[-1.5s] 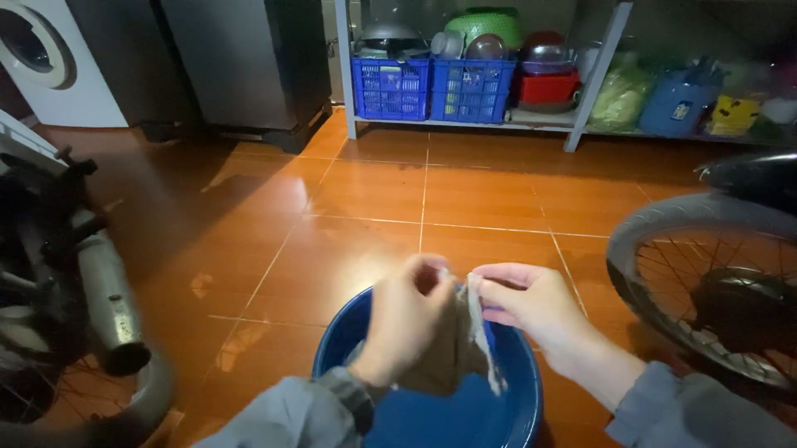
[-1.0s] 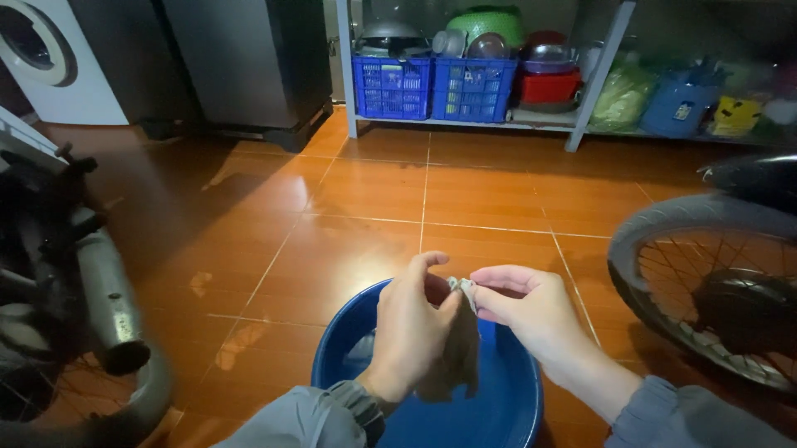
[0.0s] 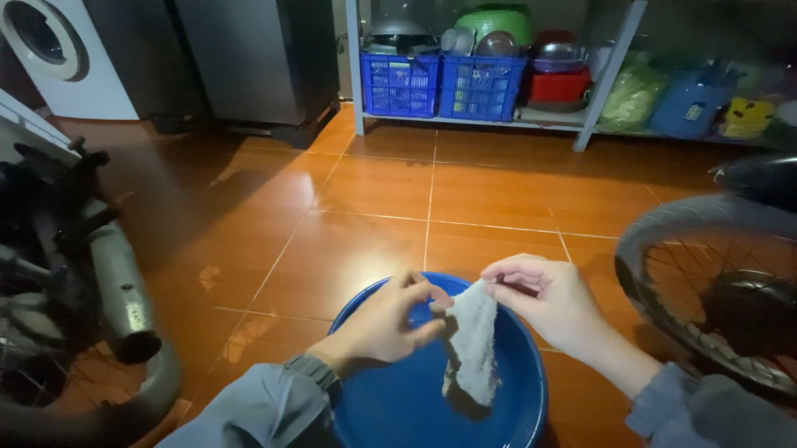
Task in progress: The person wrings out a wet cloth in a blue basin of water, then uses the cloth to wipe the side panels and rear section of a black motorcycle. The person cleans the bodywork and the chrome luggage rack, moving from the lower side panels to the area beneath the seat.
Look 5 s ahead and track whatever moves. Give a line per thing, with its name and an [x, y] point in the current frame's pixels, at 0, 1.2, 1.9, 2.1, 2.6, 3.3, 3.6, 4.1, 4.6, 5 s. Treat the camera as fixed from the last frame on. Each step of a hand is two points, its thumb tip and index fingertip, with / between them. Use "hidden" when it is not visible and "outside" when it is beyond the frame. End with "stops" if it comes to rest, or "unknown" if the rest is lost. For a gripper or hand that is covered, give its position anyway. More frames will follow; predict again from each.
light grey cloth: [471, 345] [458, 316] [436, 324] [445, 297] [486, 325] [480, 315] [468, 324] [476, 321] [470, 311] [478, 306]
left hand: [441, 324]/[435, 308] [421, 310]/[415, 293] [412, 296]/[411, 285] [429, 256]/[433, 269] [412, 264]/[417, 267] [446, 284]/[469, 312] [440, 293]/[451, 287] [437, 267]/[438, 268] [409, 271]/[423, 288] [446, 301]/[447, 276]
right hand: [490, 290]/[484, 273] [517, 284]/[510, 269] [507, 292]/[499, 267] [538, 266]/[527, 241] [499, 273]/[483, 269] [505, 270]/[481, 259] [488, 301]/[468, 293] [506, 285]/[508, 282] [525, 277]/[504, 264] [532, 281]/[500, 268]

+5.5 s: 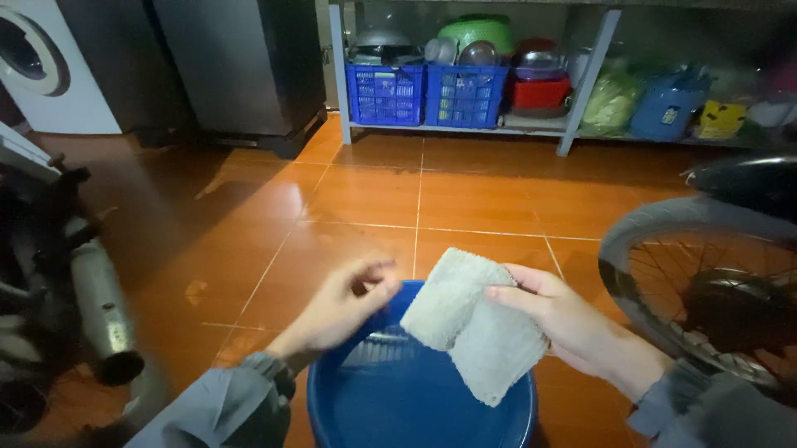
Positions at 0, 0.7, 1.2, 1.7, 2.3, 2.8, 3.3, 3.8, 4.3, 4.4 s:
light grey cloth: [477, 324] [431, 304] [601, 357] [764, 330] outside outside outside outside outside outside
left hand: [394, 284]/[398, 261] [460, 259]/[455, 265] [635, 341]/[625, 330] [762, 321]/[751, 289] outside outside outside outside outside outside
right hand: [487, 289]/[468, 280] [573, 376]/[548, 315] [631, 322]/[605, 309] outside outside outside outside outside outside outside

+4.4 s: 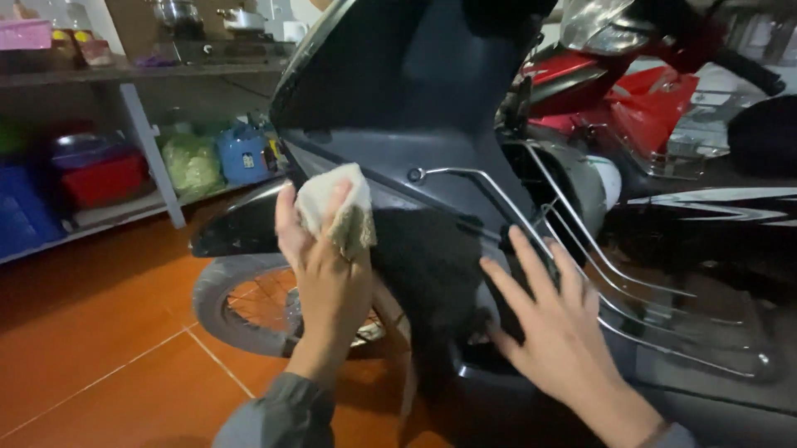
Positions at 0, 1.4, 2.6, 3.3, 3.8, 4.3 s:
light grey cloth: [336, 209] [401, 277] [405, 268] [376, 240] [406, 269] [425, 303]
left hand: [352, 229]/[350, 189] [437, 341]/[459, 293] [453, 308]/[456, 282] [416, 260]/[425, 246] [450, 300]/[454, 271] [470, 343]/[492, 310]
right hand: [491, 333]/[486, 260] [494, 326]/[501, 252] [494, 336]/[502, 259] [499, 340]/[505, 260] stops

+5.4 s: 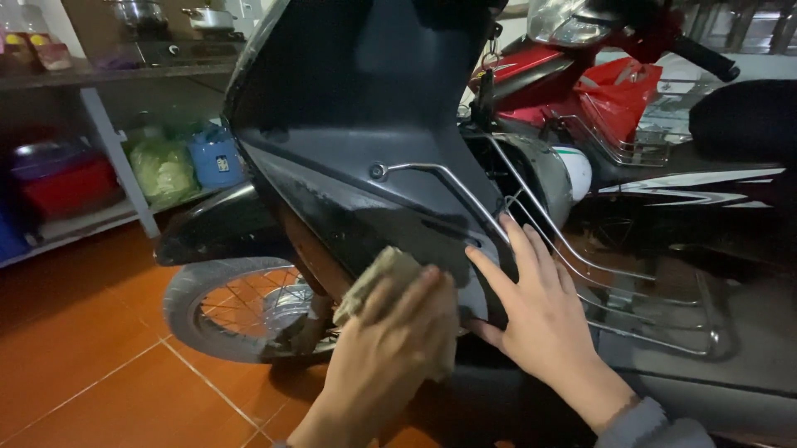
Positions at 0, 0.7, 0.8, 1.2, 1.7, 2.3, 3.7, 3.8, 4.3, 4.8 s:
light grey cloth: [396, 302] [396, 321] [396, 302] [381, 291] [360, 298] [276, 205] [298, 226] [306, 236] [363, 297] [355, 274]
left hand: [430, 354]/[459, 302] [420, 354]/[454, 324] [429, 330]/[462, 291] [395, 340]/[433, 285] [398, 313]/[367, 268] [298, 208]/[278, 169] [322, 239]/[266, 212] [333, 261]/[299, 211] [378, 285]/[319, 260] [395, 303]/[377, 251]
right hand: [473, 325]/[472, 250] [477, 323]/[472, 250] [471, 321]/[473, 249] [467, 320]/[469, 247] [472, 325]/[469, 248] [467, 329]/[462, 233] [470, 319]/[466, 246] stops

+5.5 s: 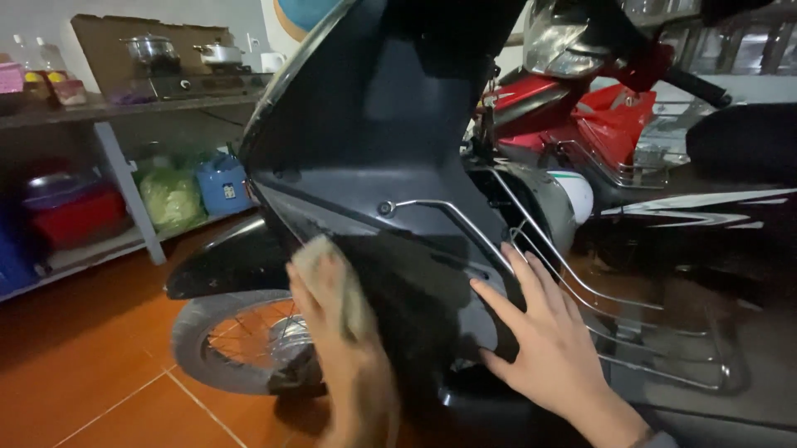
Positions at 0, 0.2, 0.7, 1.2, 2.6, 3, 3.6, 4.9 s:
light grey cloth: [331, 284] [354, 309] [339, 294] [316, 278] [296, 272] [297, 252] [294, 230] [322, 253]
left hand: [331, 275]/[295, 261] [375, 322]/[362, 282] [354, 304]/[330, 265] [308, 295]/[319, 264] [310, 273]/[304, 234] [308, 256]/[303, 225] [318, 250]/[289, 213] [355, 283]/[348, 245]

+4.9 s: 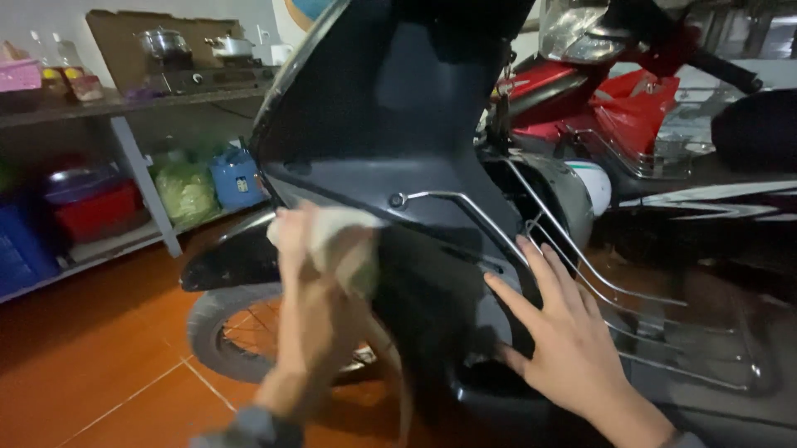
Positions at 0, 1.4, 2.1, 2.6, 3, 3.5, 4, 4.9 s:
light grey cloth: [334, 244] [343, 253] [397, 320] [357, 270] [350, 259] [363, 275] [385, 302] [303, 219]
left hand: [367, 274]/[360, 235] [383, 297]/[396, 272] [419, 383]/[450, 343] [396, 338]/[413, 296] [387, 317]/[416, 293] [407, 349]/[427, 300] [402, 334]/[428, 320] [330, 259]/[338, 228]

